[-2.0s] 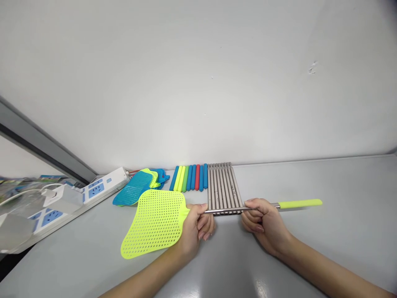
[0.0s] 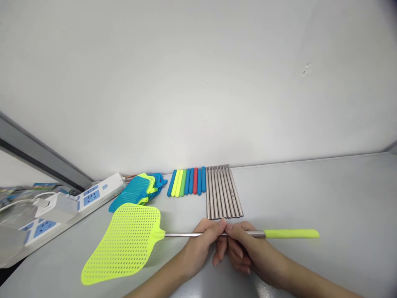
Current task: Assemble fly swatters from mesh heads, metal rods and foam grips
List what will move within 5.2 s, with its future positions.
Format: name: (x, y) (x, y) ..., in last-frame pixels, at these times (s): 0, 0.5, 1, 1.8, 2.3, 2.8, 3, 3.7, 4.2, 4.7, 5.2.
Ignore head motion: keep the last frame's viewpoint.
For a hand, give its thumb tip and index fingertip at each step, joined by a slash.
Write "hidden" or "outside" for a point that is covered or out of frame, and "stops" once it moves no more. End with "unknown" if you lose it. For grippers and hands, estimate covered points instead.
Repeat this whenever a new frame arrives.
left hand: (224, 217)/(229, 265) (222, 216)/(229, 265) (224, 216)/(225, 262) (222, 217)/(229, 263) (216, 212)/(213, 250) (209, 208)/(208, 239) (209, 208)/(208, 240) (211, 210)/(203, 240) (212, 212)/(201, 243) (211, 212)/(200, 242) (221, 218)/(210, 249)
right hand: (228, 224)/(241, 254) (228, 226)/(241, 254) (228, 225)/(240, 252) (228, 224)/(240, 253) (228, 223)/(242, 244) (229, 217)/(246, 238) (230, 218)/(247, 238) (234, 219)/(250, 237) (237, 219)/(256, 235) (246, 218)/(264, 236) (241, 218)/(257, 245)

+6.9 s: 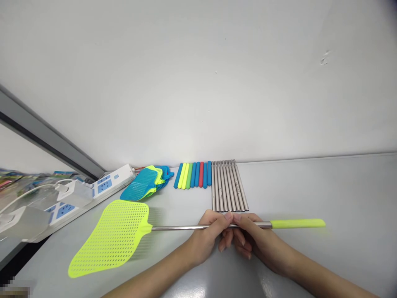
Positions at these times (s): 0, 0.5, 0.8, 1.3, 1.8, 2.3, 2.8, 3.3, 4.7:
left hand: (230, 212)/(241, 248) (229, 212)/(240, 249) (229, 213)/(239, 249) (230, 213)/(240, 249) (230, 214)/(233, 249) (230, 216)/(236, 247) (233, 218)/(230, 237) (234, 215)/(230, 220) (231, 217)/(233, 242)
right hand: (238, 212)/(245, 245) (236, 215)/(245, 245) (235, 215)/(244, 245) (236, 214)/(243, 247) (236, 214)/(244, 247) (236, 216)/(247, 244) (235, 218)/(235, 238) (236, 213)/(232, 221) (236, 216)/(241, 244)

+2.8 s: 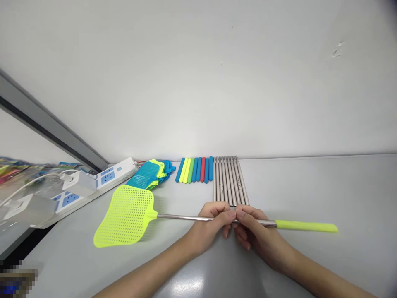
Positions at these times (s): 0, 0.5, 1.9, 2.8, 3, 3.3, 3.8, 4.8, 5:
neon yellow fly swatter with telescopic metal rod: (202, 219) (200, 222) (200, 221) (199, 209) (197, 207) (190, 207) (186, 201) (192, 210) (196, 222)
left hand: (235, 211)/(231, 229) (236, 208)/(232, 213) (233, 210)/(234, 234) (229, 201)/(210, 221) (227, 200)/(207, 218) (219, 199)/(198, 218) (209, 195)/(190, 213) (219, 201)/(213, 223) (230, 212)/(231, 238)
right hand: (237, 211)/(236, 230) (238, 207)/(234, 214) (238, 209)/(241, 237) (242, 203)/(258, 223) (243, 202)/(257, 222) (244, 203)/(257, 223) (246, 202)/(259, 223) (239, 213)/(238, 236) (237, 222)/(236, 245)

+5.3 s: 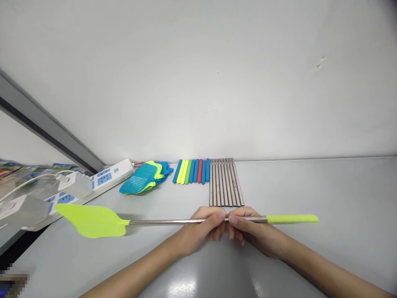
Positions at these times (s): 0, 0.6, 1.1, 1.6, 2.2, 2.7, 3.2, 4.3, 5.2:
left hand: (224, 210)/(229, 237) (215, 203)/(228, 238) (222, 210)/(231, 239) (221, 212)/(230, 240) (221, 212)/(229, 240) (221, 210)/(230, 241) (223, 210)/(229, 240) (225, 212)/(231, 240) (222, 209)/(235, 240)
right hand: (231, 218)/(234, 240) (232, 216)/(236, 240) (231, 214)/(236, 239) (229, 214)/(235, 241) (229, 213)/(234, 240) (230, 213)/(236, 238) (229, 212)/(234, 238) (231, 209)/(235, 241) (232, 208)/(238, 239)

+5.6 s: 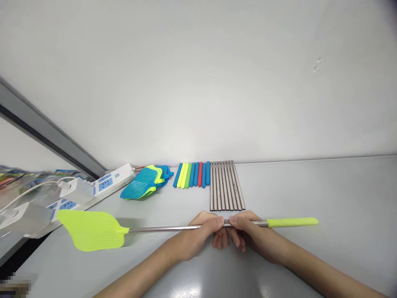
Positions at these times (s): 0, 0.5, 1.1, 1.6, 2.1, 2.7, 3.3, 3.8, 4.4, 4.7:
neon yellow fly swatter with telescopic metal rod: (191, 228) (190, 228) (189, 222) (184, 217) (182, 215) (181, 212) (178, 210) (173, 208) (170, 205) (176, 204)
left hand: (223, 215)/(234, 247) (224, 216)/(226, 250) (221, 216)/(209, 249) (217, 212)/(203, 242) (214, 209)/(204, 240) (211, 207)/(202, 237) (209, 205)/(199, 234) (203, 203)/(194, 231) (201, 202)/(190, 229) (202, 199)/(196, 228)
right hand: (231, 217)/(240, 246) (232, 218)/(250, 237) (235, 217)/(254, 237) (237, 214)/(256, 231) (240, 212)/(260, 226) (242, 209)/(262, 224) (243, 207)/(264, 222) (245, 206)/(265, 221) (246, 205)/(266, 220) (247, 203)/(264, 219)

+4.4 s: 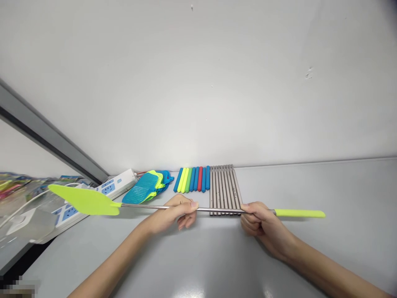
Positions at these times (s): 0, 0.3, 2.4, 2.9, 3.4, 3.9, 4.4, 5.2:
neon yellow fly swatter with telescopic metal rod: (169, 207) (175, 206) (184, 211) (186, 212) (184, 212) (183, 221) (185, 219) (174, 205)
right hand: (243, 207)/(263, 221) (245, 204)/(262, 220) (248, 203)/(265, 223) (247, 203)/(264, 224) (247, 203)/(265, 225) (246, 204)/(264, 229) (244, 203)/(261, 230) (242, 198)/(261, 220)

